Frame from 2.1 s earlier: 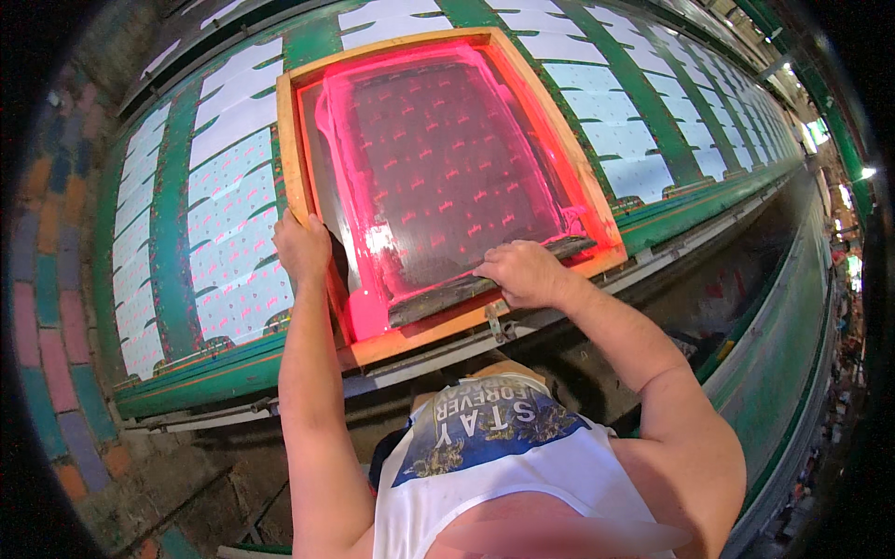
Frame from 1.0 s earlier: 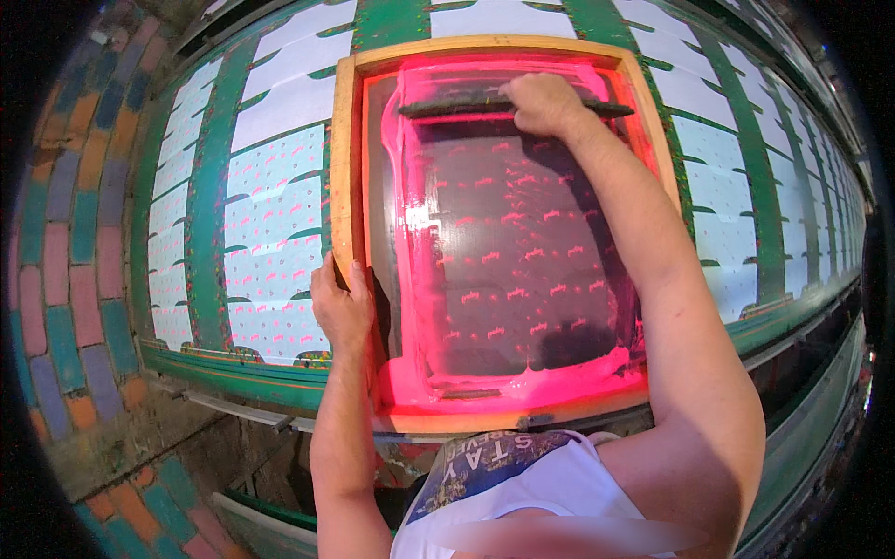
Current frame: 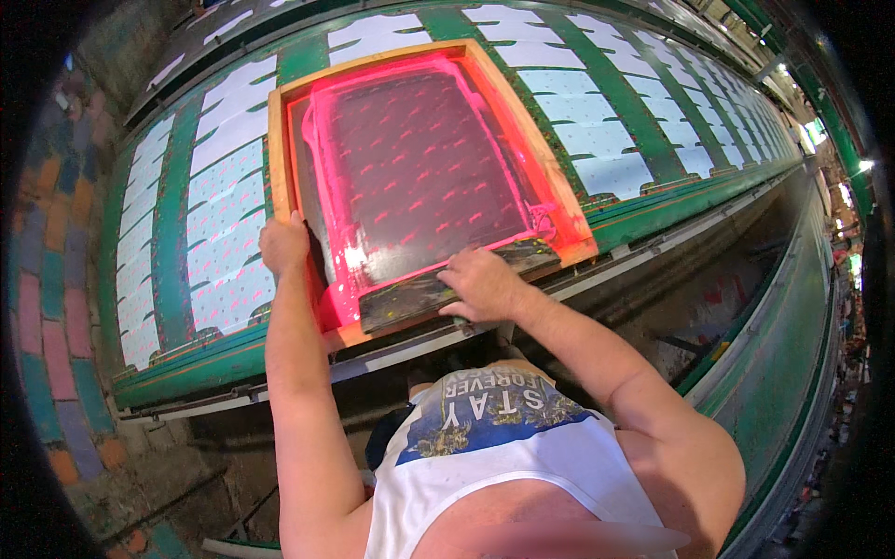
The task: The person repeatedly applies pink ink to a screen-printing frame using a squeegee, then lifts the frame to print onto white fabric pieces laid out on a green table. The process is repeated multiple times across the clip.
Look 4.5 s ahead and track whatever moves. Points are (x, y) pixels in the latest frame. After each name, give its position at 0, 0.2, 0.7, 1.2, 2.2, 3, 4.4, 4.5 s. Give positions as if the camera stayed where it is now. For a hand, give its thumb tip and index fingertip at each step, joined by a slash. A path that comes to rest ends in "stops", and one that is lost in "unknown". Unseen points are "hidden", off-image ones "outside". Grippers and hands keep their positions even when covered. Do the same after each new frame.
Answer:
wooden screen-printing frame with pink mesh: (417, 179) (417, 174) (421, 171) (419, 171) (564, 129) (577, 131) (584, 138) (583, 139)
dark paint-stained squeegee: (459, 286) (463, 285) (454, 298) (461, 300) (618, 237) (627, 236) (633, 195) (631, 197)
left hand: (296, 214)/(276, 227) (290, 213)/(272, 233) (285, 220)/(265, 240) (288, 238)/(273, 247) (459, 174)/(436, 178) (492, 167)/(467, 171) (503, 160)/(478, 155) (502, 160)/(477, 155)
right hand: (453, 304)/(448, 278) (469, 308)/(464, 281) (536, 193)/(546, 160) (542, 171)/(543, 145) (650, 151)/(649, 134) (656, 155)/(657, 137) (639, 195)/(620, 183) (637, 196)/(617, 185)

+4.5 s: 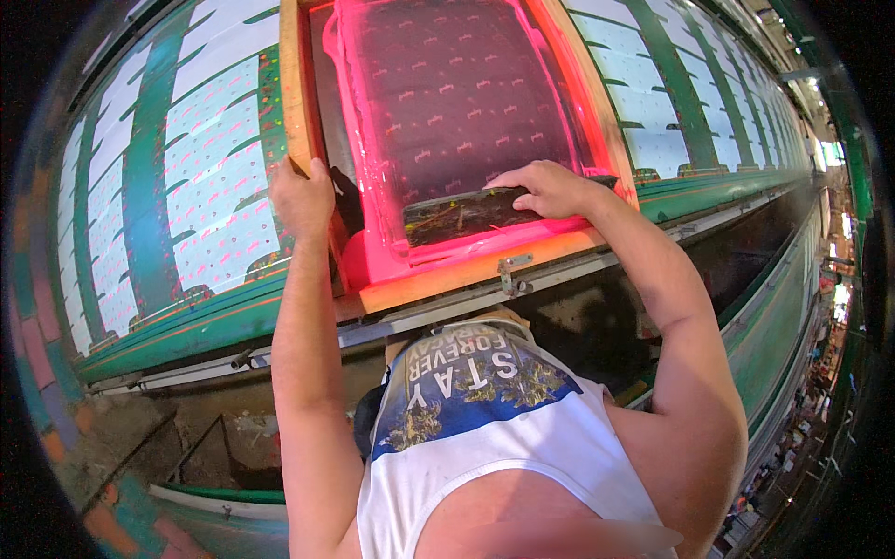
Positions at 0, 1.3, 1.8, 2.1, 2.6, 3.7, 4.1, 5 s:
wooden screen-printing frame with pink mesh: (452, 115) (442, 97) (447, 106) (447, 106) (454, 106) (442, 100) (450, 104) (456, 102)
dark paint-stained squeegee: (506, 207) outside (440, 31) (474, 114) (502, 234) outside (473, 76) (508, 237)
left hand: (314, 159)/(286, 155) (309, 178)/(285, 173) (309, 170)/(283, 169) (315, 157)/(291, 155) (321, 153)/(293, 148) (310, 178)/(282, 176) (310, 163)/(284, 161) (306, 151)/(281, 170)
right hand: (517, 206)/(486, 187) outside (443, 33)/(424, 29) (478, 117)/(457, 112) (508, 238)/(486, 223) outside (480, 76)/(459, 72) (501, 274)/(496, 235)

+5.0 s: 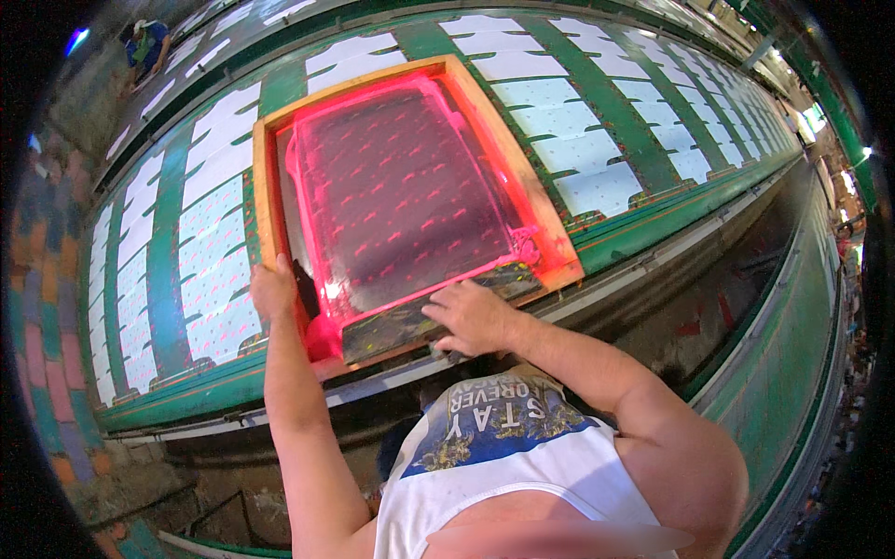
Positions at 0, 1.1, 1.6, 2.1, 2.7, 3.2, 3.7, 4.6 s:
wooden screen-printing frame with pink mesh: (400, 200) (399, 198) (450, 164) (543, 139) (563, 141) (564, 145) (566, 143) (557, 153)
dark paint-stained squeegee: (442, 312) (447, 326) (500, 298) (604, 256) (622, 247) (625, 245) (626, 229) (536, 88)
left hand: (282, 255)/(266, 271) (282, 280)/(268, 289) (305, 259)/(296, 266) (428, 209)/(413, 223) (472, 203)/(452, 216) (482, 201)/(463, 216) (490, 187)/(463, 187) (479, 194)/(460, 199)
right hand: (440, 345)/(430, 311) (531, 199)/(531, 168) (569, 164)/(565, 139) (639, 162)/(639, 139) (653, 162)/(651, 143) (655, 174)/(655, 150) (644, 233)/(628, 224) (542, 86)/(526, 84)

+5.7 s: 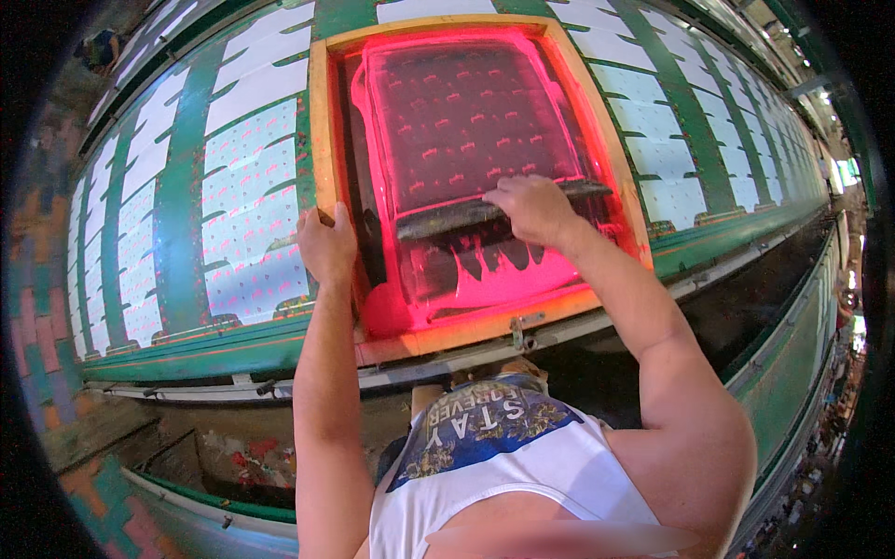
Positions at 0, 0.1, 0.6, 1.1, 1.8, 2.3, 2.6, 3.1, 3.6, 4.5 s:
wooden screen-printing frame with pink mesh: (470, 168) (471, 168) (474, 170) (468, 163) (469, 165) (473, 169) (477, 170) (489, 157) (477, 160) (585, 130)
dark paint-stained squeegee: (503, 208) (508, 239) (523, 264) (465, 62) (482, 115) (513, 261) (517, 296) (505, 303) (510, 310) (609, 272)
left hand: (339, 204)/(321, 216) (341, 202)/(323, 211) (341, 203)/(318, 208) (337, 221)/(320, 225) (336, 213)/(315, 223) (341, 205)/(318, 208) (337, 204)/(314, 213) (321, 205)/(300, 228) (334, 219)/(306, 230) (414, 185)/(403, 196)
right hand: (510, 208)/(492, 200) (514, 241)/(499, 232) (531, 273)/(513, 264) (469, 63)/(453, 62) (485, 117)/(472, 115) (514, 264)/(502, 258) (501, 311)/(503, 290) (603, 221)/(610, 192) (606, 184)/(618, 153) (675, 164)/(679, 140)

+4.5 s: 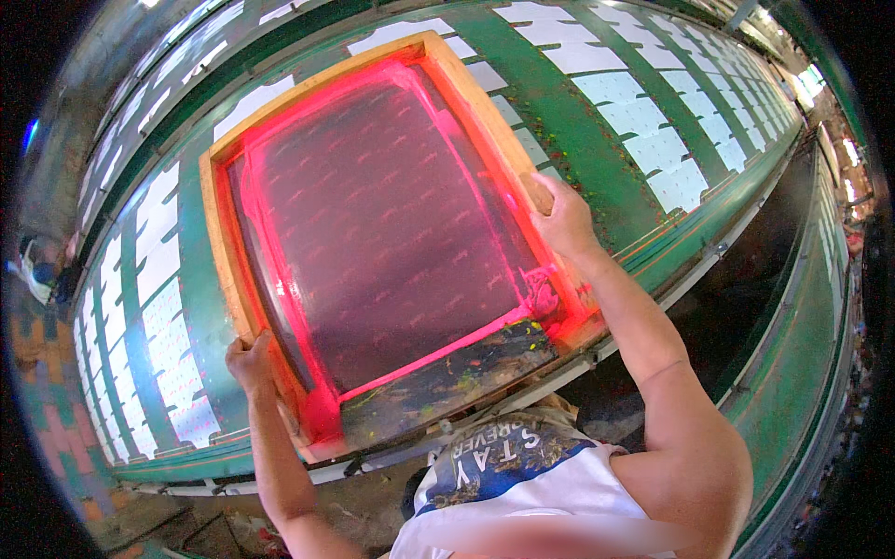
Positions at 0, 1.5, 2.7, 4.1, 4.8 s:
wooden screen-printing frame with pink mesh: (389, 231) (489, 205) (489, 210) stops
dark paint-stained squeegee: (447, 384) (563, 332) (537, 239) (532, 244) (554, 274)
left hand: (263, 335)/(258, 347) (387, 291)/(362, 301) (381, 275)/(364, 280) (374, 273)/(352, 278) (378, 276)/(354, 279)
right hand: (537, 211)/(536, 175) (616, 192)/(616, 162) (553, 243)/(540, 241) (540, 245)/(521, 238) (569, 277)/(550, 278)

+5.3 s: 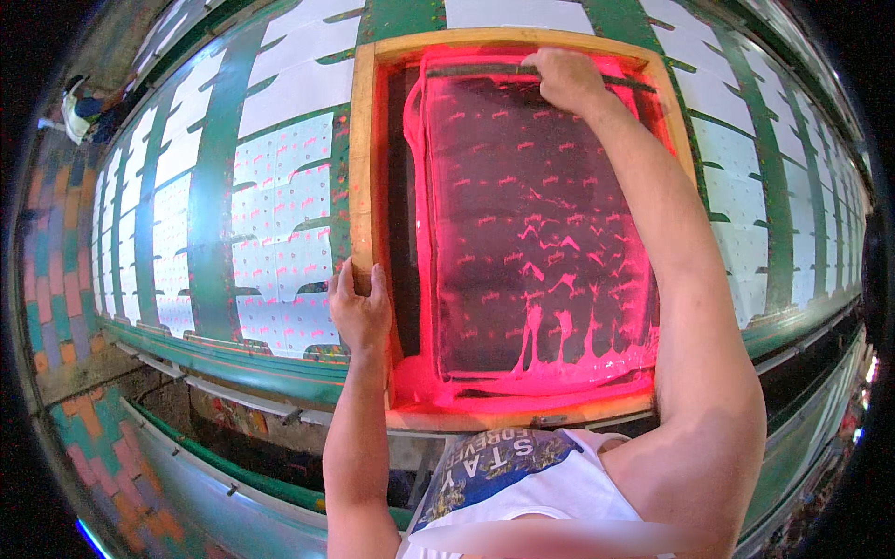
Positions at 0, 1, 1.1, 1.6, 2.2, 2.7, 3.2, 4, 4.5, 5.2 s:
wooden screen-printing frame with pink mesh: (527, 217) (531, 240) (532, 240) (538, 227) (549, 230) (539, 224) (592, 217) (722, 220) (726, 224) (715, 232)
dark paint-stained squeegee: (543, 74) (556, 297) (554, 308) (541, 382) (532, 385) (534, 392) (573, 388) (712, 362) (716, 362) (722, 350)
left hand: (377, 267)/(352, 260) (381, 250)/(355, 241) (382, 249)/(356, 240) (374, 241)/(352, 243) (354, 247)/(337, 261) (369, 261)/(346, 270) (385, 251)/(365, 265) (600, 255)/(586, 270) (609, 258)/(590, 271) (633, 245)/(611, 245)
right hand: (549, 77)/(526, 66) (562, 294)/(546, 280) (561, 309)/(545, 295) (521, 401)/(527, 372) (665, 314)/(688, 288) (668, 274)/(692, 241) (710, 263)/(725, 232) (774, 271)/(785, 251) (774, 273)/(786, 251) (734, 364)/(729, 349)

